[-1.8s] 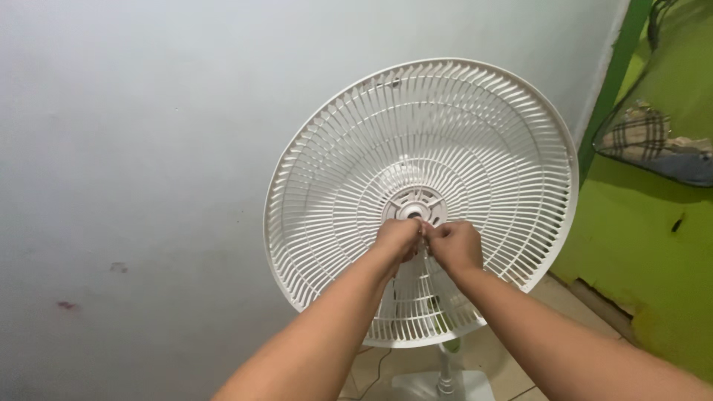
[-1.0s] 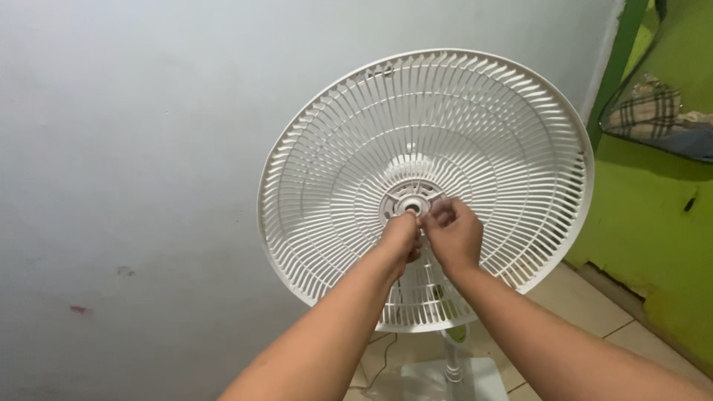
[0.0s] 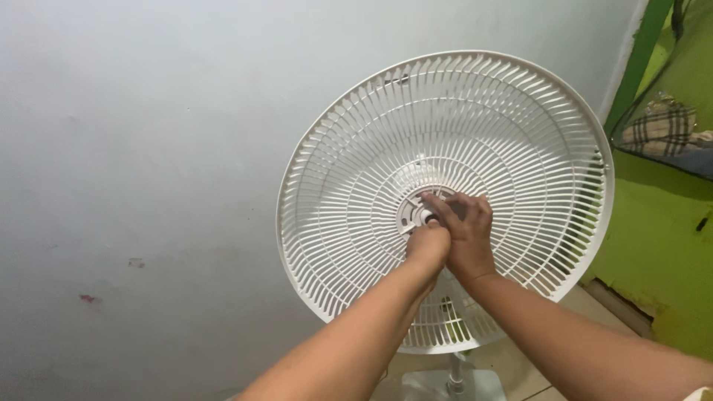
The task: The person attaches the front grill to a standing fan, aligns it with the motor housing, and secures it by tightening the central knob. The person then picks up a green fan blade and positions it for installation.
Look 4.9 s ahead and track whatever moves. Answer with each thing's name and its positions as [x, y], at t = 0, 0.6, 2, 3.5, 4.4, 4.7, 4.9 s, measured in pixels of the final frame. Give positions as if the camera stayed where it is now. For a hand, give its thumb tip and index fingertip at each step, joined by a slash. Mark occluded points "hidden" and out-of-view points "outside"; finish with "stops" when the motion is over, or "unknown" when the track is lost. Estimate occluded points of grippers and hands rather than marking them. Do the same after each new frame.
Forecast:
white round fan grill: [440, 198] [434, 197] [428, 207] [459, 196] [472, 197] [473, 191] [483, 189]
left hand: [435, 221]/[439, 235] [429, 216]/[438, 234] [426, 228]/[429, 239] [450, 221]/[462, 229] [449, 229]/[447, 224] [450, 221]/[450, 211] [446, 222]/[456, 207]
right hand: [425, 230]/[425, 198] [430, 228]/[434, 196] [423, 239]/[418, 202] [454, 206]/[452, 225] [455, 207]/[463, 212] [459, 205]/[484, 201] [474, 204]/[499, 197]

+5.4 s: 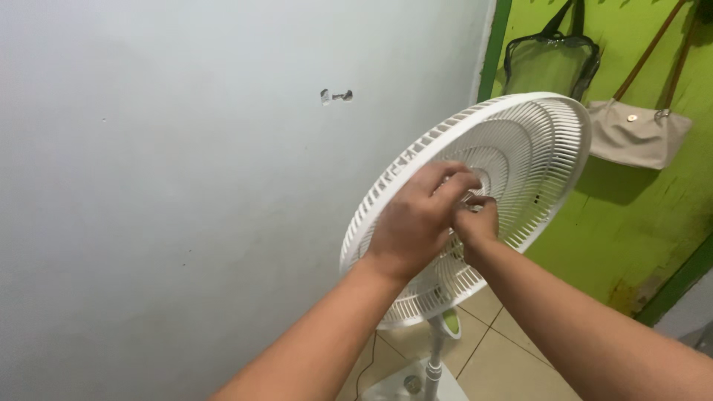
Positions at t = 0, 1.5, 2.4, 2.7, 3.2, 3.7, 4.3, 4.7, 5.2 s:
white round fan grill: [474, 196] [451, 199] [446, 212] [443, 215] [445, 220] [451, 223] [459, 227] [442, 233] [424, 233]
left hand: [455, 209]/[474, 187] [370, 148]/[380, 128] [386, 135]/[404, 156] [404, 162]/[417, 181] [411, 179]/[421, 195] [422, 183]/[427, 196] [422, 190]/[426, 199] [418, 203]/[420, 209] [397, 206]/[397, 210]
right hand: [440, 204]/[469, 201] [420, 215]/[451, 200] [435, 218]/[454, 205] [435, 222]/[451, 213] [438, 232]/[454, 221] [440, 243]/[460, 217] [449, 248]/[473, 217] [435, 259]/[455, 223] [422, 260]/[446, 224]

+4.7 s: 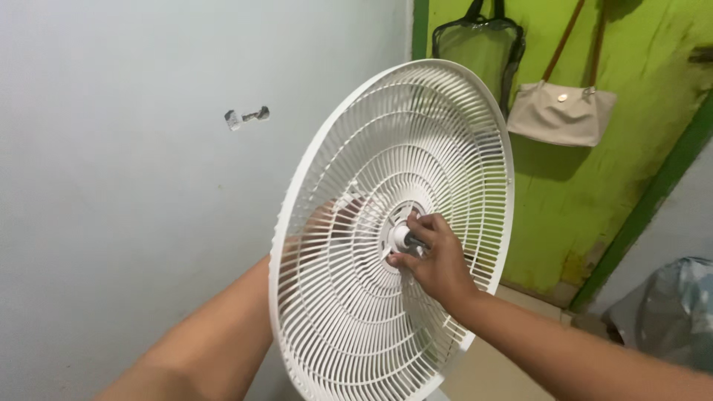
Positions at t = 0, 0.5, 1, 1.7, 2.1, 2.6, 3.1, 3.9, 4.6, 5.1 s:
white round fan grill: [396, 229] [376, 232] [363, 232] [364, 235] [369, 237] [368, 236] [369, 236] [377, 232] [382, 230] [367, 233]
left hand: [367, 201]/[372, 206] [344, 207]/[348, 210] [265, 137]/[294, 154] [337, 197]/[345, 197] [339, 188]/[348, 190] [348, 197]/[359, 201] [352, 202]/[365, 207] [357, 194]/[375, 202] [352, 194]/[374, 204] [326, 191]/[356, 199]
right hand: [389, 260]/[406, 218] [375, 264]/[397, 221] [365, 248]/[385, 228] [355, 247]/[397, 225] [360, 254]/[398, 229] [347, 261]/[403, 221] [356, 275]/[397, 206] [373, 266]/[403, 206] [374, 223]/[422, 232] [356, 268]/[397, 202]

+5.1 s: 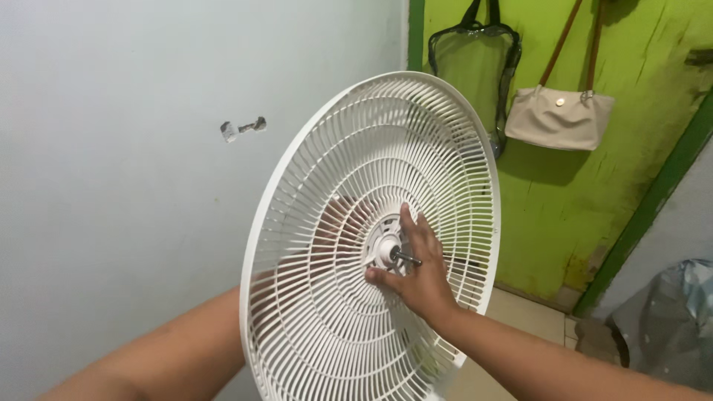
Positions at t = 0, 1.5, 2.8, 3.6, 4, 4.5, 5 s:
white round fan grill: [375, 241] [354, 234] [340, 231] [338, 236] [342, 240] [347, 237] [337, 238]
left hand: [332, 198]/[363, 206] [345, 264]/[357, 216] [337, 235]/[349, 267] [345, 246]/[354, 258] [346, 250]/[357, 262] [347, 254]/[360, 263] [345, 256]/[354, 263]
right hand: [366, 278]/[406, 208] [359, 234]/[372, 253] [352, 235]/[357, 262] [349, 241]/[355, 262] [354, 264]/[366, 202] [341, 272]/[323, 210] [328, 280]/[324, 203]

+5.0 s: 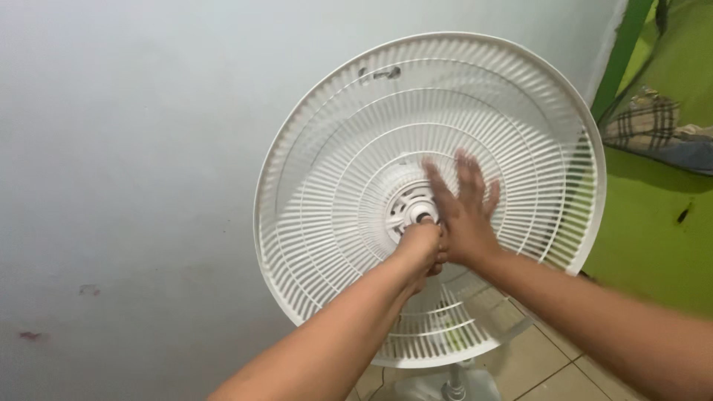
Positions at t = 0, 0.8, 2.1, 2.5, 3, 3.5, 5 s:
white round fan grill: [427, 199] [434, 201] [442, 197] [444, 194] [431, 220] stops
left hand: [435, 227]/[441, 236] [439, 217]/[450, 236] [441, 216]/[451, 232] [435, 220]/[455, 239] [439, 266]/[456, 274] [506, 276]/[522, 280] unknown
right hand: [408, 239]/[426, 163] [394, 237]/[471, 174] [448, 240]/[482, 185] [457, 247]/[485, 190] [460, 271]/[488, 218] [536, 323]/[582, 266] unknown

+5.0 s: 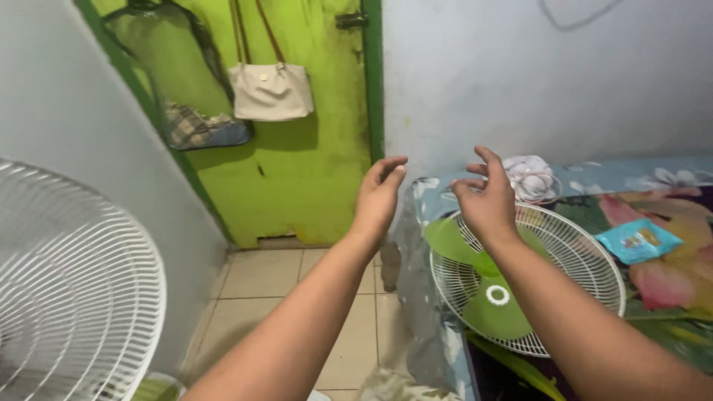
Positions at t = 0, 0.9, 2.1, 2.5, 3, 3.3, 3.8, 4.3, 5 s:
white plastic locking nut: [498, 295] [498, 295] [500, 297] [500, 280] [493, 223] [467, 188] [368, 173] [183, 224] [14, 315]
left hand: [401, 167]/[405, 159] [458, 210]/[463, 204] [455, 244]/[461, 240] [452, 240]/[458, 235] [430, 215]/[436, 209] [376, 204]/[381, 194] [263, 211]/[269, 196] [108, 270]/[115, 254] [19, 325]/[21, 314]
right hand: [454, 185]/[478, 149] [531, 229]/[527, 212] [502, 313]/[497, 290] [496, 292]/[499, 272] [484, 233]/[495, 212] [455, 198]/[475, 173] [360, 182]/[381, 152] [182, 239]/[194, 201] [20, 344]/[23, 290]

